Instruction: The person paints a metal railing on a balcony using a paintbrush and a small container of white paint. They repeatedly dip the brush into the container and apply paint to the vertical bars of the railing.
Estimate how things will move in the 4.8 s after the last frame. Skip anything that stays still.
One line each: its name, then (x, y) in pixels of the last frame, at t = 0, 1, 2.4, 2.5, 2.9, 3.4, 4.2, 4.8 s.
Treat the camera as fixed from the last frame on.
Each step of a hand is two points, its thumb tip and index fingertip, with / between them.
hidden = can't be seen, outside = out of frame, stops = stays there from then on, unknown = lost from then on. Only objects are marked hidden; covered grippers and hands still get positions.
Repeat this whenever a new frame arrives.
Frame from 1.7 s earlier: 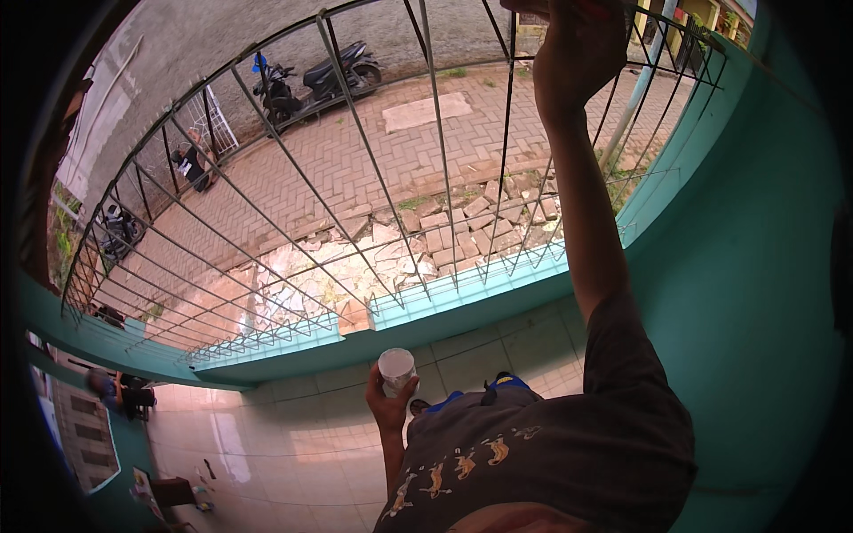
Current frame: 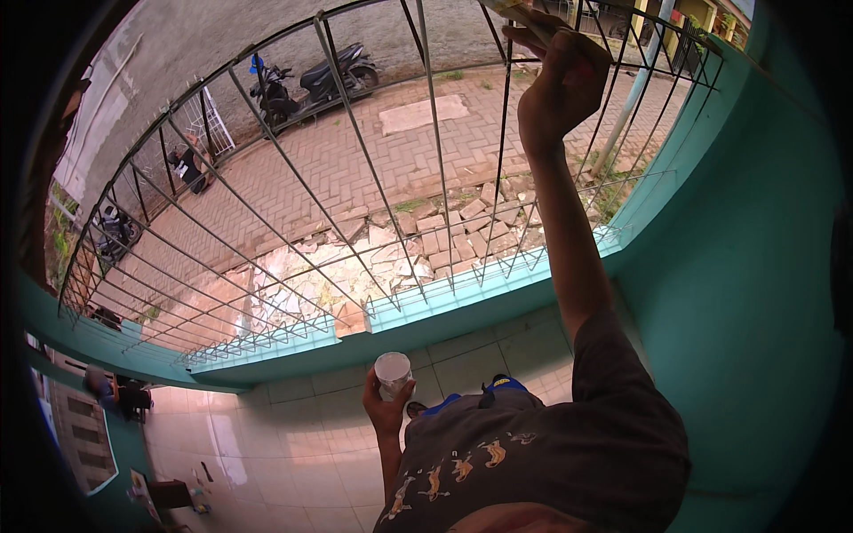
small white paint cup: (392, 373) (417, 368) (453, 343) (445, 343) (424, 339) (422, 336) (427, 337) (428, 343)
paintbrush with red-tipped handle: (533, 20) (587, 233) (569, 24) (569, 19) (564, 27) (516, 69) (558, 50) (527, 94)
left hand: (412, 383)/(384, 365) (439, 378)/(409, 357) (471, 357)/(444, 331) (461, 357)/(434, 332) (442, 353)/(417, 329) (439, 349)/(416, 325) (444, 350)/(419, 324) (445, 358)/(420, 333)
right hand: (550, 36)/(558, 29) (628, 259)/(617, 249) (643, 62)/(616, 44) (636, 57)/(609, 41) (627, 61)/(608, 47) (508, 119)/(525, 101) (597, 82)/(597, 68) (541, 133)/(551, 117)

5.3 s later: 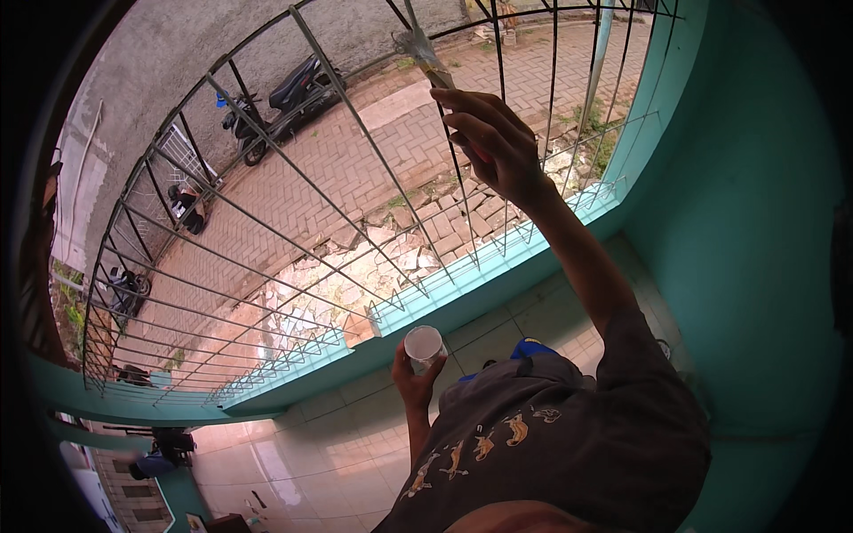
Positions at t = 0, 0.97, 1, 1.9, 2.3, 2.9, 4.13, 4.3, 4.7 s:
paintbrush with red-tipped handle: (439, 77) (469, 90) (474, 80) (443, 46) (477, 49) (484, 110) (483, 125) (498, 131) (454, 149)
right hand: (447, 134)/(451, 116) (464, 151)/(476, 131) (464, 142)/(476, 122) (471, 83)/(473, 66) (519, 83)/(513, 64) (523, 143)/(517, 124) (531, 150)/(523, 133) (541, 160)/(535, 140) (459, 198)/(464, 186)

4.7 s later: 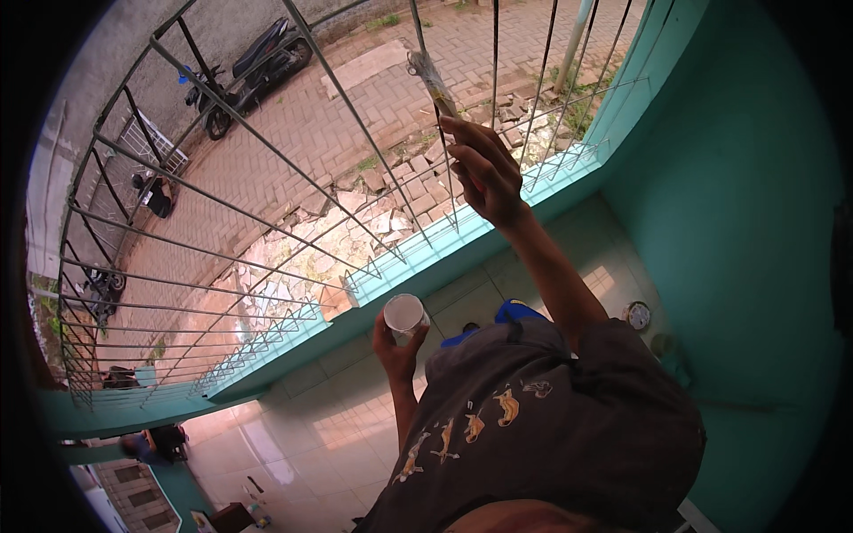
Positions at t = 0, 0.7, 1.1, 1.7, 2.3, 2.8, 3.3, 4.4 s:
paintbrush with red-tipped handle: (443, 103) (435, 64) (433, 65) (440, 61) (447, 37) (444, 45) (470, 96) (460, 108)
right hand: (447, 158)/(456, 144) (432, 125)/(444, 108) (429, 131)/(444, 114) (469, 105)/(467, 89) (484, 80)/(480, 59) (485, 87)/(483, 69) (500, 135)/(495, 120) (441, 163)/(455, 152)

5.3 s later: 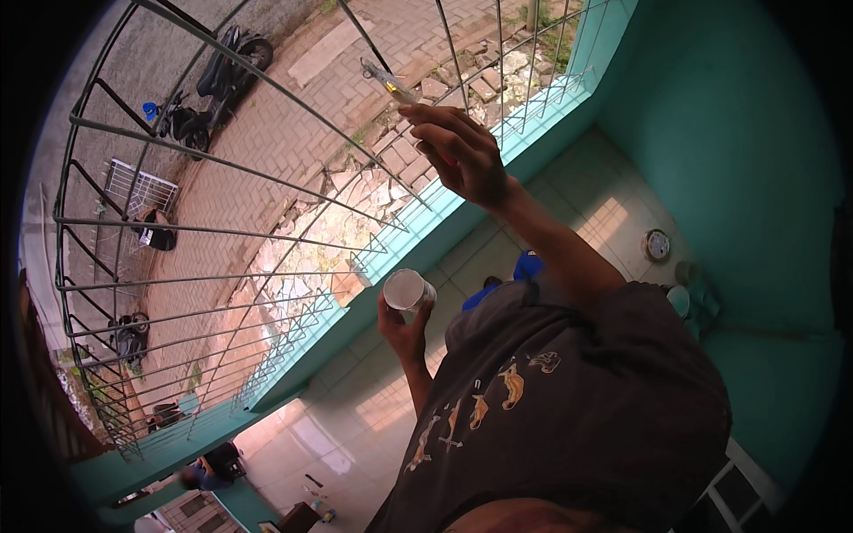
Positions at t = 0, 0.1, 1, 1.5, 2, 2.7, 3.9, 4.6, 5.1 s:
small white paint cup: (407, 292) (406, 292) (409, 292) (410, 292) (417, 276) (429, 276) (430, 288) stops
paintbrush with red-tipped handle: (400, 93) (404, 78) (405, 99) (402, 113) (410, 101) (416, 116) (423, 129) (424, 139) (430, 112)
right hand: (412, 146)/(418, 131) (420, 129)/(426, 114) (421, 144)/(426, 132) (417, 159)/(422, 145) (429, 155)/(436, 139) (429, 170)/(436, 158) (439, 177)/(444, 164) (440, 182)/(445, 168) (447, 157)/(453, 145)

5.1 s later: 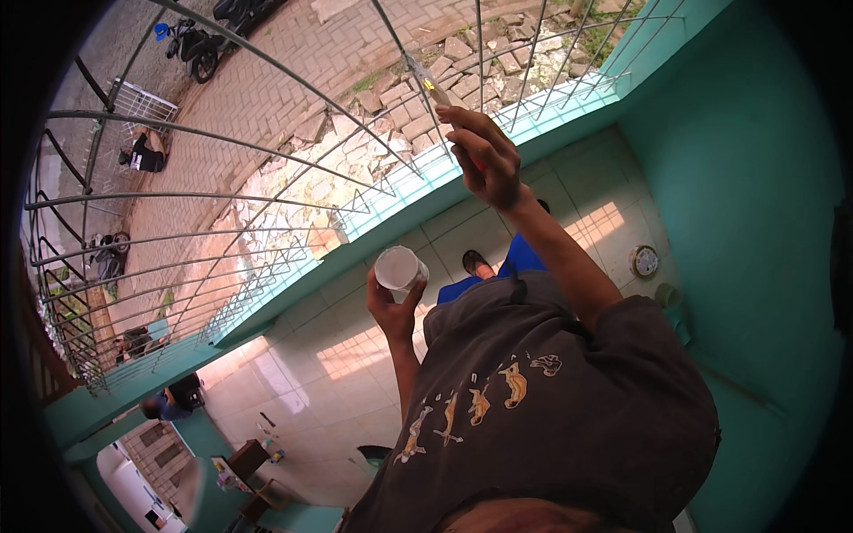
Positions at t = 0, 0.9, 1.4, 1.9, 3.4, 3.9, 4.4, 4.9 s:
paintbrush with red-tipped handle: (436, 92) (430, 117) (448, 69) (435, 69) (438, 113) (449, 100) (409, 88) (386, 30)
right hand: (444, 146)/(453, 136) (435, 168)/(441, 159) (478, 112)/(478, 99) (480, 92)/(473, 82) (454, 151)/(459, 141) (465, 147)/(471, 139) (436, 139)/(440, 132) (432, 90)/(434, 73)

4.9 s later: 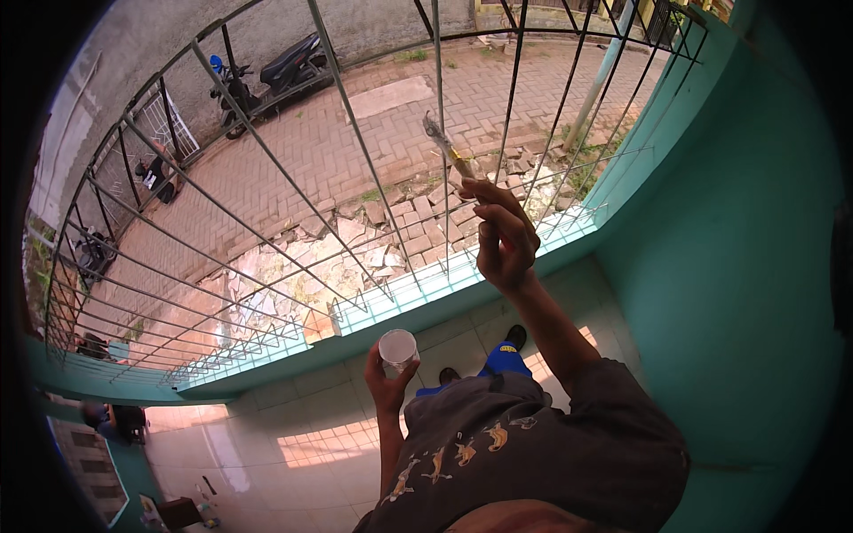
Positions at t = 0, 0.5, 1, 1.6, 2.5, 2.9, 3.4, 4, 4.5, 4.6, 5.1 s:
small white paint cup: (397, 349) (395, 353) (394, 357) (455, 324) (531, 324) (542, 316) (518, 311) (502, 307) (509, 309) (509, 307) (500, 320)
paintbrush with red-tipped handle: (460, 163) (467, 129) (444, 181) (537, 286) (547, 249) (546, 268) (534, 265) (526, 273) (533, 276) stops
left hand: (417, 363)/(387, 340) (415, 366)/(384, 346) (415, 368)/(383, 345) (480, 334)/(443, 315) (554, 329)/(519, 321) (562, 325)/(530, 305) (537, 321)/(504, 300) (524, 318)/(490, 298) (528, 322)/(497, 301) (528, 322)/(496, 301) (521, 330)/(488, 310)
right hand: (478, 209)/(483, 198) (490, 179)/(487, 166) (462, 228)/(467, 218) (546, 288)/(540, 283) (554, 246)/(547, 246) (549, 265)/(543, 266) (538, 263)/(533, 263) (531, 272)/(527, 270) (538, 276)/(534, 275) stops

